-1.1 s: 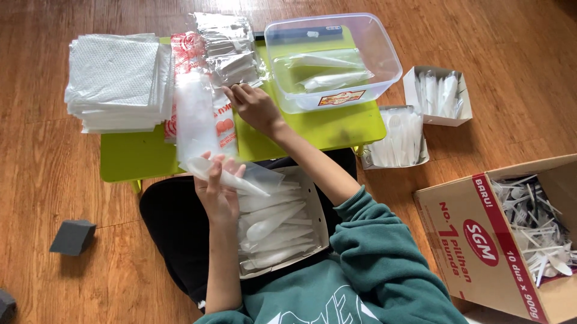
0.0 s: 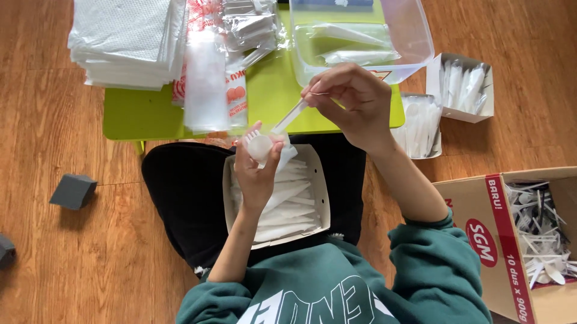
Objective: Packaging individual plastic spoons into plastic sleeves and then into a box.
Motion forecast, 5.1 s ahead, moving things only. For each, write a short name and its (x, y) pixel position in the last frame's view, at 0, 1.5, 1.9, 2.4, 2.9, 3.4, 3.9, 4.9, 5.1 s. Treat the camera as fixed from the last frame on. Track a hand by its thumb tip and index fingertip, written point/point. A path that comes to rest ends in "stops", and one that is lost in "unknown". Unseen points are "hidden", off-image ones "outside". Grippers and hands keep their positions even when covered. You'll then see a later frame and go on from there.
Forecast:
clear sleeve with napkin-wrapped white spoon: (263, 149) (273, 148) (269, 149) (264, 164) (266, 193) (272, 221) (273, 221) hidden hidden
left hand: (278, 143)/(258, 125) (288, 145)/(273, 134) (286, 144)/(271, 127) (272, 157)/(254, 138) (249, 196)/(241, 192) (250, 228)/(249, 229) (248, 221)/(241, 203) (335, 88)/(336, 65) (331, 88)/(335, 63)
right hand: (308, 99)/(317, 92) (281, 164)/(296, 143) (280, 156)/(284, 135) (286, 179)/(281, 145) (296, 189)/(289, 186) (302, 208)/(295, 209) (306, 211)/(304, 209) (336, 40)/(335, 28) (326, 45)/(329, 14)

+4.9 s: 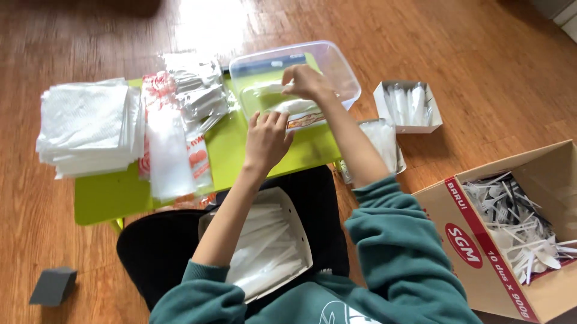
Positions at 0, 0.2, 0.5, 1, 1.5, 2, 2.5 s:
clear sleeve with napkin-wrapped white spoon: (279, 90) (279, 90) (282, 88) (272, 82) (234, 173) (216, 197) (192, 213)
left hand: (292, 134)/(287, 115) (288, 134)/(286, 113) (289, 132)/(287, 112) (260, 110)/(223, 77) (233, 153)/(226, 159) (229, 172)/(225, 170) (214, 186)/(212, 182)
right hand: (284, 93)/(281, 84) (279, 99)/(275, 74) (285, 98)/(276, 89) (277, 87)/(275, 75) (242, 158)/(242, 152) (244, 163)/(247, 157) (216, 143)/(211, 137)

